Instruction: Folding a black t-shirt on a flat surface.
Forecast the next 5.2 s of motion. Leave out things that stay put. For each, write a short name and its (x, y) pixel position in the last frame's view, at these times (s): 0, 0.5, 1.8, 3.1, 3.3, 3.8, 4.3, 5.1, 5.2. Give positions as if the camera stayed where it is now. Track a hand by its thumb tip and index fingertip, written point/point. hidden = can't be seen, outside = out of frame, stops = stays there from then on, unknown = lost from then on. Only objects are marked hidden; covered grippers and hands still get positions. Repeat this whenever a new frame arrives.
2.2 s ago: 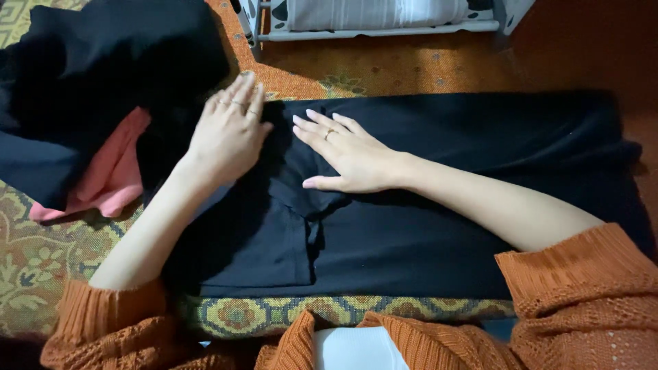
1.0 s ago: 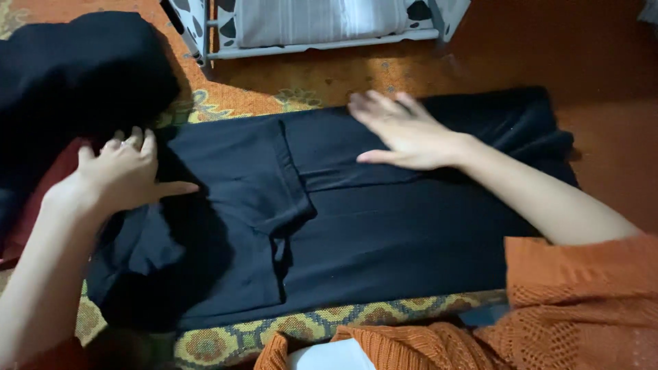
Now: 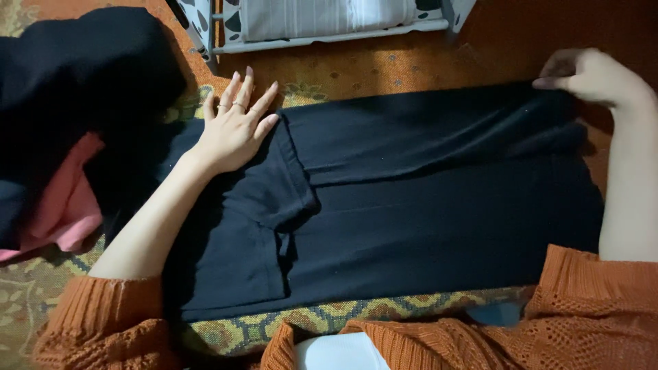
right hand: (533, 85)/(545, 77) (541, 74)/(574, 68) (482, 171)/(456, 104) (410, 161)/(403, 101) (427, 156)/(415, 102) (473, 166)/(455, 93) (474, 113)/(498, 69) (488, 104)/(495, 73) (496, 105)/(516, 112)

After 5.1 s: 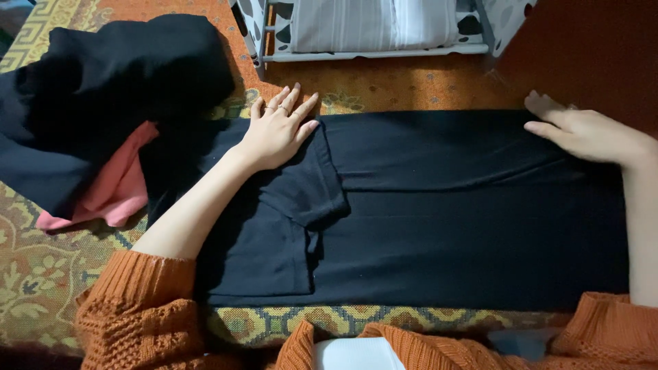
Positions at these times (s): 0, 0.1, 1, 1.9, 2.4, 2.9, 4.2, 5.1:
right hand: (527, 125)/(537, 95) (535, 127)/(554, 136) (555, 100)/(561, 96) (574, 135)/(559, 102) (591, 135)/(582, 132) (571, 108)/(577, 102) (575, 113)/(557, 77) unknown

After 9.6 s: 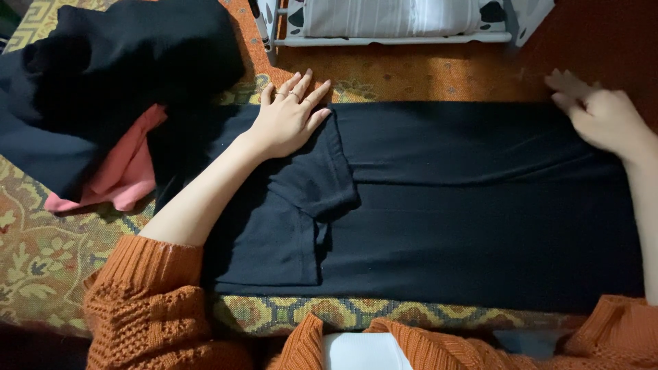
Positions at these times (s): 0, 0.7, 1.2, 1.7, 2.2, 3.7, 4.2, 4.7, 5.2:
right hand: (564, 101)/(571, 103) (456, 160)/(453, 111) (488, 129)/(487, 88) (491, 130)/(490, 90) (490, 130)/(489, 91) (482, 147)/(466, 109) (511, 116)/(507, 85) (511, 116)/(507, 85) (511, 115)/(514, 83)

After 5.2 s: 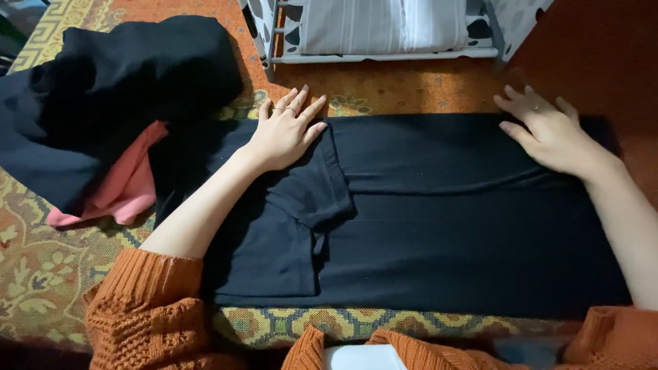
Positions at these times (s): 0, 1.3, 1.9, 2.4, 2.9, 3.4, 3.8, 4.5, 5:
right hand: (501, 129)/(503, 99) (458, 149)/(461, 104) (456, 148)/(446, 110) (488, 128)/(488, 94) (488, 124)/(483, 98) (494, 114)/(490, 101) (495, 113)/(489, 100) (507, 132)/(513, 87) (536, 106)/(548, 75)

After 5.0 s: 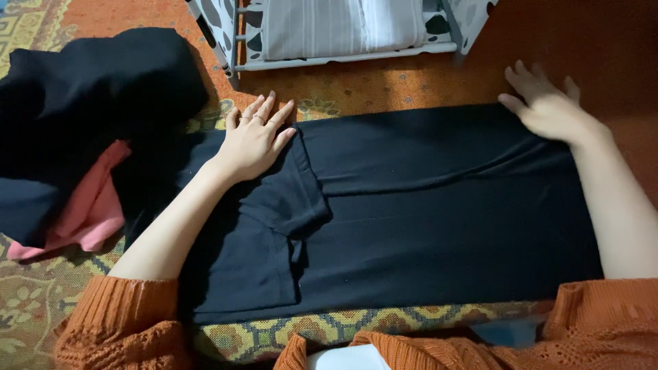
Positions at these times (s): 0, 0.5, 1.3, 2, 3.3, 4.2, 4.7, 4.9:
right hand: (500, 99)/(509, 68) (471, 116)/(468, 91) (478, 96)/(477, 87) (476, 100)/(488, 81) (462, 112)/(462, 87) (468, 111)/(463, 83) stops

